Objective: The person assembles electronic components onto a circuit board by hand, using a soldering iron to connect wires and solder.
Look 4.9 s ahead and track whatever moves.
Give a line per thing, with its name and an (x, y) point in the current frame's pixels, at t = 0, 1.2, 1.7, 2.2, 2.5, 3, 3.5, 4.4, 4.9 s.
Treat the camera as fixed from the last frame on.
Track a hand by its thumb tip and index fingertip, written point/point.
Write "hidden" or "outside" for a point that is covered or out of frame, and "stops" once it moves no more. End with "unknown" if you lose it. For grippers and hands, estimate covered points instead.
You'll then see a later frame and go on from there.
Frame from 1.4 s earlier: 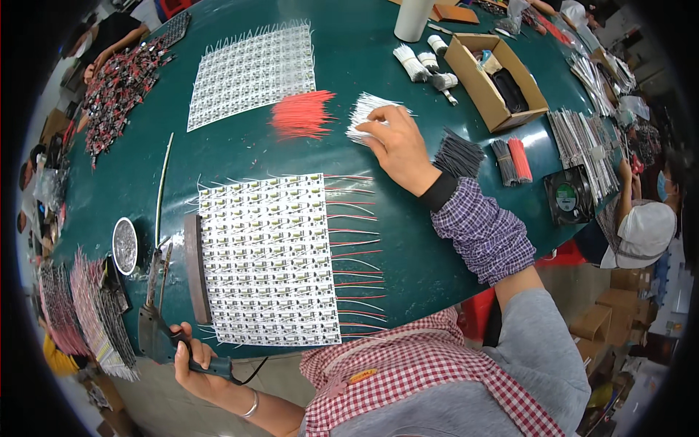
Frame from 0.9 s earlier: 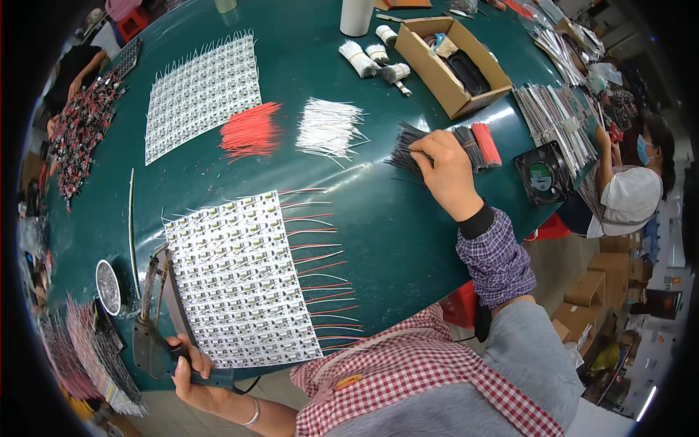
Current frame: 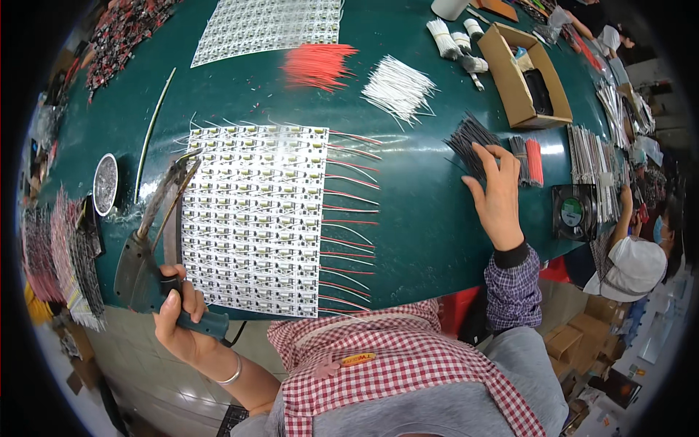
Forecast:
dark green soldering gun: (140, 269) (152, 287) (153, 273) (154, 274) (154, 274) (160, 275) (175, 270) (253, 215) (267, 211)
small bunch of black wires: hidden (473, 145) (474, 148) (475, 148) (466, 148) hidden hidden (337, 146) (337, 146)
left hand: (171, 295)/(168, 268) (186, 306)/(176, 280) (190, 297)/(181, 270) (189, 297)/(180, 271) (190, 298)/(182, 271) (195, 303)/(189, 275) (216, 303)/(201, 265) (275, 244)/(253, 219) (288, 237)/(268, 224)
right hand: (471, 179)/(479, 146) (473, 162)/(471, 160) (480, 164)/(475, 151) (481, 159)/(479, 157) (479, 158)/(473, 153) (442, 167)/(446, 167) (423, 169)/(429, 162) (354, 157)/(342, 139) (353, 158)/(343, 140)

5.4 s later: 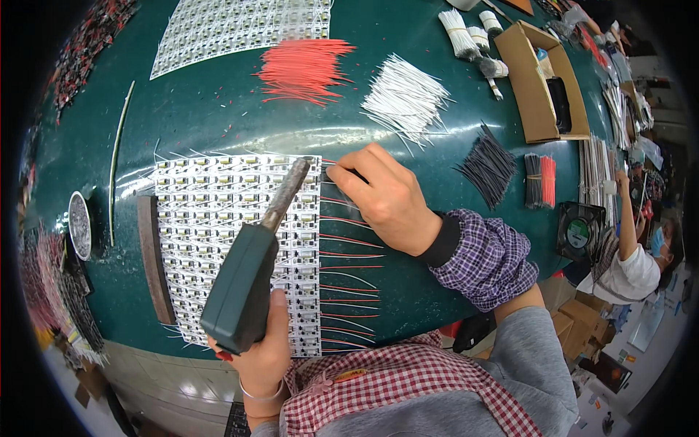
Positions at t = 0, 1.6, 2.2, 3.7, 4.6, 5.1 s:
dark green soldering gun: (245, 273) (226, 277) (208, 292) (244, 297) (265, 296) (259, 310)
small bunch of black wires: (330, 176) (330, 175) (331, 175) (327, 187) (326, 204) (325, 204)
left hand: (276, 294)/(257, 282) (272, 296)/(239, 272) (249, 325)/(217, 285) (288, 321)/(260, 296) (300, 323)/(280, 309) (291, 329)/(263, 309)
right hand: (350, 189)/(336, 169) (349, 189)/(336, 169) (351, 196)/(339, 176) (347, 206)/(336, 189) (348, 223)/(336, 206) (346, 221)/(332, 205)

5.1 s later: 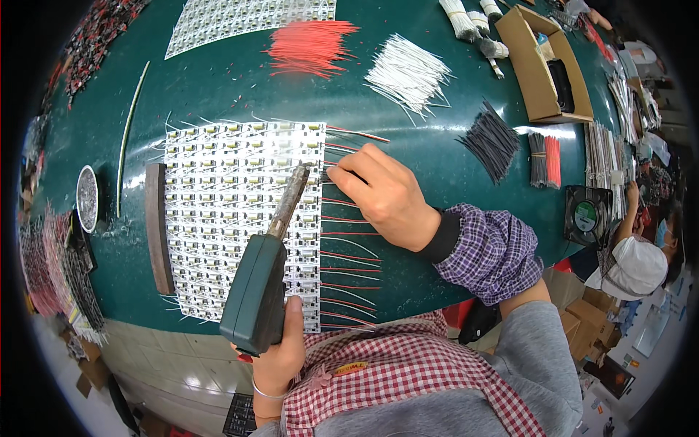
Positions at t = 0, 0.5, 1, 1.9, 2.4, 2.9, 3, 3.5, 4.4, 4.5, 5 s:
dark green soldering gun: (259, 280) (260, 290) (271, 286) (260, 300) (271, 305) (269, 307) (266, 310) (269, 319) (264, 328) (266, 329) (278, 329)
small bunch of black wires: (329, 172) (329, 188) (327, 189) (328, 191) (327, 206) (327, 206) (327, 206) (328, 221) (328, 222) (328, 223) (327, 236)
left hand: (290, 302)/(262, 278) (290, 313)/(264, 287) (300, 309)/(285, 298) (292, 322)/(266, 297) (300, 324)/(286, 313) (300, 325)/(286, 314) (298, 327)/(284, 316) (298, 335)/(284, 323) (295, 342)/(274, 322) (296, 343)/(279, 327) (304, 343)/(292, 339)
right hand: (349, 189)/(335, 172) (351, 206)/(337, 185) (349, 207)/(337, 190) (348, 208)/(338, 193) (349, 225)/(339, 209) (349, 223)/(336, 208) (349, 223)/(334, 207) (349, 239)/(338, 223) (349, 237)/(338, 223) (348, 238)/(338, 223) (349, 251)/(338, 236)

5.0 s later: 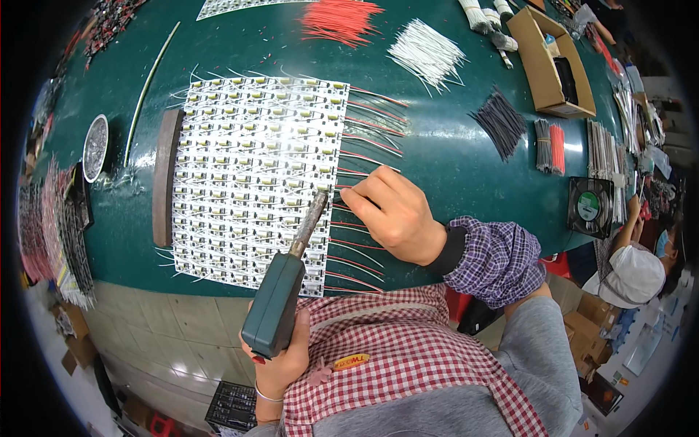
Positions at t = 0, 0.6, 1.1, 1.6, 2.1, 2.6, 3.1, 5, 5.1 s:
dark green soldering gun: (277, 293) (268, 302) (268, 308) (280, 307) (278, 308) (277, 311) (276, 322) (280, 332) (277, 335)
small bunch of black wires: (341, 193) (341, 195) (339, 207) (338, 212) (338, 212) (338, 213) (338, 230) (334, 241) (335, 241)
left hand: (304, 311)/(291, 306) (298, 321)/(283, 302) (300, 321)/(292, 316) (306, 325)/(296, 319) (306, 326)/(297, 321) (307, 326)/(295, 321) (304, 337)/(292, 328) (304, 348)/(292, 338) (302, 350)/(288, 335)
right hand: (361, 212)/(351, 193) (360, 213)/(352, 195) (359, 223)/(347, 205) (359, 227)/(346, 213) (358, 226)/(345, 214) (357, 228)/(349, 216) (357, 245)/(350, 234) (353, 252)/(344, 244) (354, 251)/(344, 243)

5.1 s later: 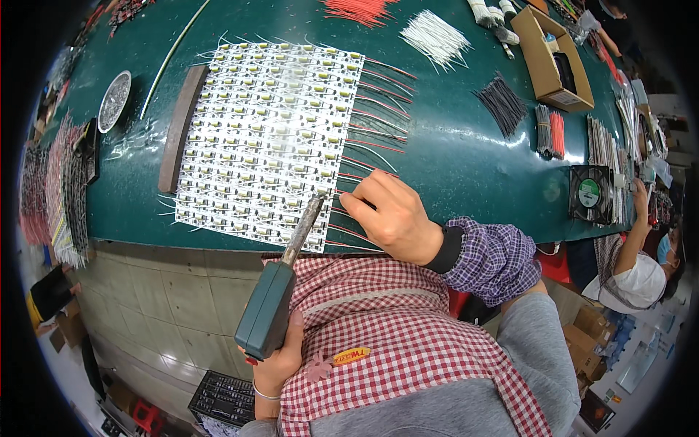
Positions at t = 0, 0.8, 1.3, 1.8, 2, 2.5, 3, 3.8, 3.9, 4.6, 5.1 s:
dark green soldering gun: (270, 299) (278, 303) (262, 310) (260, 297) (261, 296) (256, 295) (254, 308) (278, 314) (278, 314) (256, 317) (252, 308)
small bunch of black wires: (340, 199) (339, 214) hidden hidden hidden hidden hidden hidden hidden hidden hidden
left hand: (294, 319)/(281, 301) (301, 325)/(289, 316) (291, 325)/(279, 308) (290, 313)/(286, 312) (291, 311)/(287, 315) (284, 311)/(273, 304) (286, 323)/(262, 300) (298, 331)/(288, 324) (300, 332)/(290, 324) (289, 331)/(271, 311) (284, 323)/(264, 302)
right hand: (357, 212)/(349, 200) (355, 224)/(349, 216) (353, 222)/(349, 217) (390, 117)/(394, 115) (389, 97)/(393, 93) (413, 104)/(418, 103) (367, 220)/(372, 217) (359, 237)/(367, 235) (359, 237)/(367, 235) (363, 236)/(371, 234) (489, 103)/(494, 105)

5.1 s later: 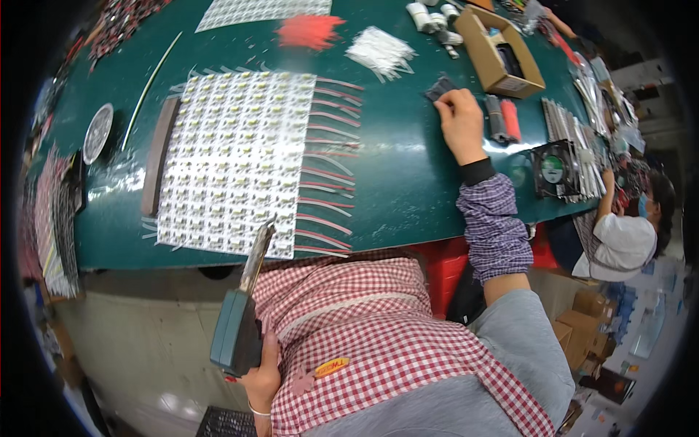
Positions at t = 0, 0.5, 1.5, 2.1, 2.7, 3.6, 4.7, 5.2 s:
dark green soldering gun: (236, 324) (235, 333) (256, 340) (193, 347) (97, 215) (117, 183) stops
long thin pale stick: (145, 87) (145, 87) (145, 87) (145, 87) (145, 87) (159, 78) (254, 301) (249, 260)
single black wire: (439, 103) (450, 98) (307, 255) (304, 252) hidden hidden hidden hidden
left hand: (267, 335)/(246, 317) (267, 343)/(244, 323) (284, 351)/(274, 346) (238, 353)/(205, 330) (104, 225)/(121, 220) (138, 124)/(134, 118) (259, 366)/(260, 361) (251, 331)/(250, 322)
right hand: (439, 103)/(444, 104) (451, 101)/(453, 100) (313, 251)/(317, 251) (312, 251)/(316, 251) (315, 254)/(321, 252) (314, 258)/(317, 254) (342, 242)/(344, 237) (345, 238)/(348, 236)

